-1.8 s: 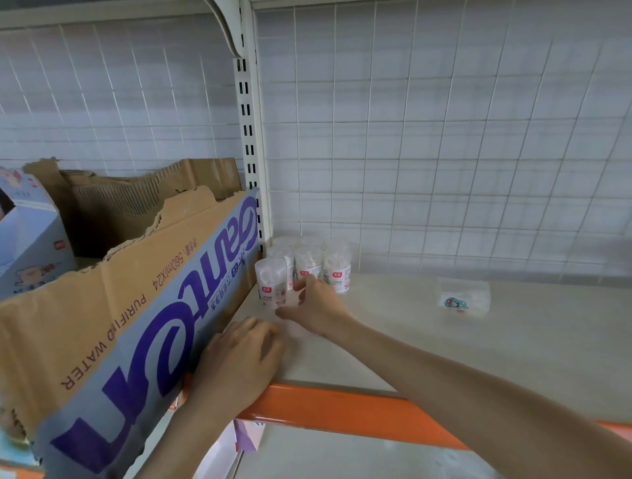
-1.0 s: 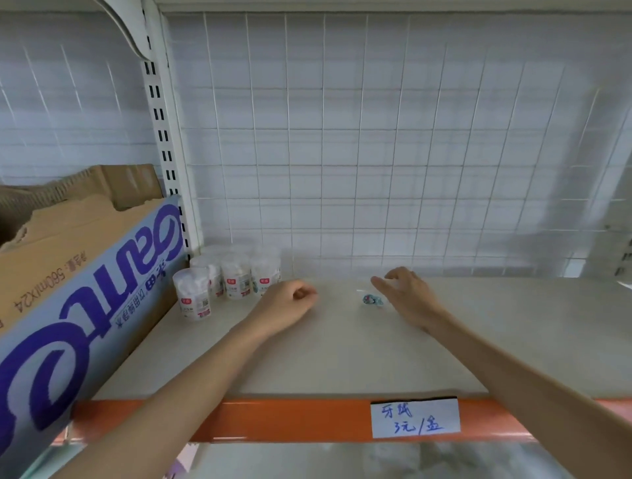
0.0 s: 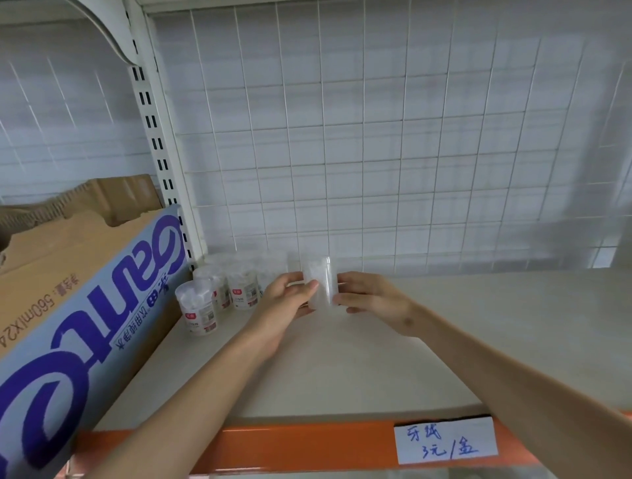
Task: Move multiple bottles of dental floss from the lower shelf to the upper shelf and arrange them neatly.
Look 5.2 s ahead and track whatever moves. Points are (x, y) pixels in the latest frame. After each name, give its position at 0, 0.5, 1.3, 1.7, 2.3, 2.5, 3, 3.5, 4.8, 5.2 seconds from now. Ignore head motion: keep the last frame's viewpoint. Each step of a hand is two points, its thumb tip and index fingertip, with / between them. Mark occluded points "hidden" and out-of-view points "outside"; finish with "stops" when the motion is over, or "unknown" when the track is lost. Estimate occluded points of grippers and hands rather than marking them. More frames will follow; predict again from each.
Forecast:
clear dental floss bottle: (320, 281) (323, 280) (319, 279) (325, 282) (305, 300) (269, 300) (236, 302) stops
left hand: (316, 282)/(312, 276) (322, 285)/(312, 273) (311, 280)/(306, 263) (311, 282)/(316, 262) (243, 358)/(250, 335) (223, 370)/(230, 359) (221, 370)/(228, 361) (221, 368)/(225, 361) (359, 387)/(338, 357) outside/(551, 468)
right hand: (335, 299)/(327, 285) (328, 307)/(328, 282) (334, 306)/(328, 284) (333, 314)/(324, 286) (318, 333)/(313, 305) (277, 335)/(279, 304) (235, 334)/(248, 305) (228, 327)/(249, 306) (426, 346)/(429, 321) (609, 360)/(599, 343)

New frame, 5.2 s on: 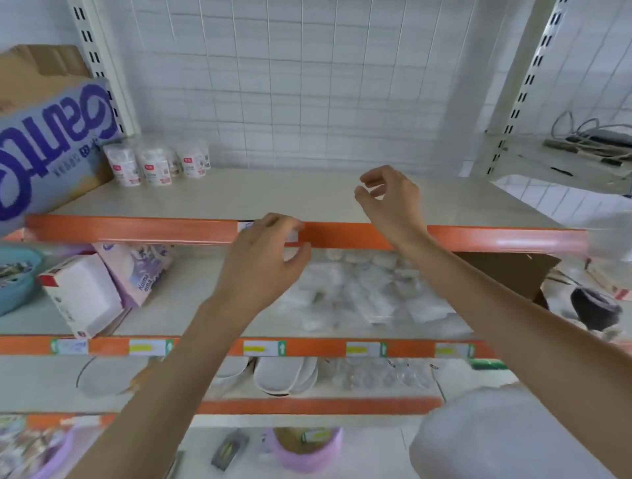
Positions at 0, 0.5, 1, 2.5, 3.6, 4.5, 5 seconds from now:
clear dental floss bottle: hidden hidden hidden (342, 241) (320, 283) (222, 285) (147, 183)
clear dental floss bottle: hidden hidden hidden (377, 246) (369, 288) (292, 284) (217, 188)
left hand: (305, 242)/(301, 227) (315, 313)/(309, 301) (338, 261)/(326, 249) (341, 253)/(341, 227) (329, 296)/(318, 271) (234, 303)/(225, 268) (164, 202)/(149, 165)
right hand: (359, 185)/(362, 179) (362, 270)/(362, 271) (367, 260)/(368, 259) (377, 252)/(383, 231) (357, 291)/(365, 263) (280, 296)/(302, 267) (224, 206)/(241, 170)

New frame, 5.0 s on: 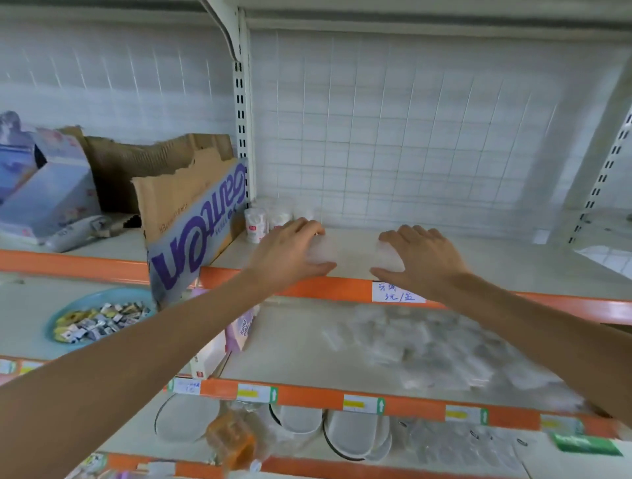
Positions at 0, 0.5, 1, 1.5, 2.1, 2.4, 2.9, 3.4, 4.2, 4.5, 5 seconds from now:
clear dental floss bottle: (318, 249) (313, 232) (331, 222) (321, 212) (325, 199) (322, 210) (324, 212) (322, 217) (301, 221) stops
clear dental floss bottle: (389, 258) (373, 230) (374, 233) stops
left hand: (333, 264)/(319, 234) (323, 250)/(316, 223) (338, 241)/(334, 218) (329, 232)/(329, 208) (326, 216)/(311, 186) (311, 210)/(309, 210) (325, 220)/(319, 212) (319, 223)/(316, 212) (297, 254)/(295, 252) stops
right hand: (374, 269)/(385, 239) (358, 236)/(368, 216) (356, 242)/(366, 221) (331, 207)/(322, 220) (336, 211)/(322, 219) (328, 226)/(319, 220) (318, 236)/(317, 227) (325, 243)/(322, 227) (300, 247)/(307, 229) (299, 245)/(307, 232) (300, 242)/(314, 225)

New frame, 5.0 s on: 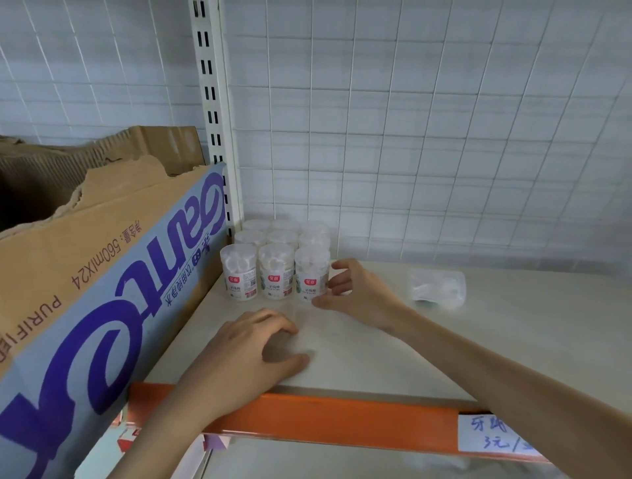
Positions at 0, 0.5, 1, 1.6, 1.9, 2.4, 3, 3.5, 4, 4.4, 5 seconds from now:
clear dental floss bottle: (436, 287) (436, 287) (435, 296) (362, 300) (321, 286) (308, 290) (304, 294) (297, 287) (286, 296) (264, 283) (236, 294)
left hand: (315, 359)/(303, 329) (339, 342)/(321, 319) (398, 305)/(383, 281) (353, 292)/(356, 296) (309, 285)/(309, 276) (328, 299)/(308, 281) (303, 292)/(299, 285) (295, 304)/(289, 271) (269, 308)/(275, 271) (237, 345)/(238, 314) (228, 382)/(245, 368)
right hand: (311, 301)/(331, 265) (417, 269)/(410, 255) (438, 296)/(437, 270) (376, 294)/(374, 250) (336, 322)/(323, 285) (296, 335)/(316, 294) (314, 334)/(311, 287) (311, 326)/(312, 291) (301, 330)/(293, 296) (269, 317)/(275, 283) (234, 326)/(254, 292)

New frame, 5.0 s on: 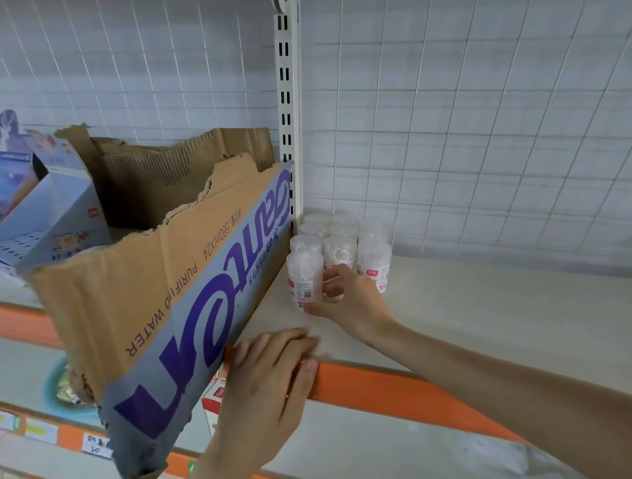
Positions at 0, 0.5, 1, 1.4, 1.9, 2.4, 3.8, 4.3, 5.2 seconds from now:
clear dental floss bottle: hidden hidden hidden hidden hidden hidden hidden (540, 364) (567, 385)
left hand: (309, 352)/(317, 344) (310, 354)/(314, 342) (309, 359)/(312, 344) (312, 363)/(314, 346) (410, 408)/(368, 342) outside (552, 375)/(536, 354) (546, 376)/(525, 347) (579, 397)/(563, 362)
right hand: (304, 307)/(320, 279) (300, 305)/(318, 278) (297, 310)/(320, 279) (353, 326)/(368, 297) (499, 388)/(504, 351) outside outside outside (630, 409)/(629, 374)

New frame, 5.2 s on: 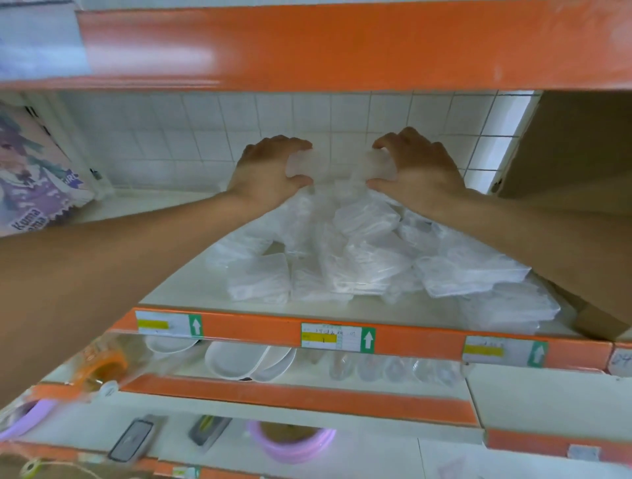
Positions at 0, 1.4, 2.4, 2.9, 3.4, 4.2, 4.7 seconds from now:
clear dental floss bottle: (307, 166) outside outside outside outside outside outside
clear dental floss bottle: (373, 166) hidden outside outside stops

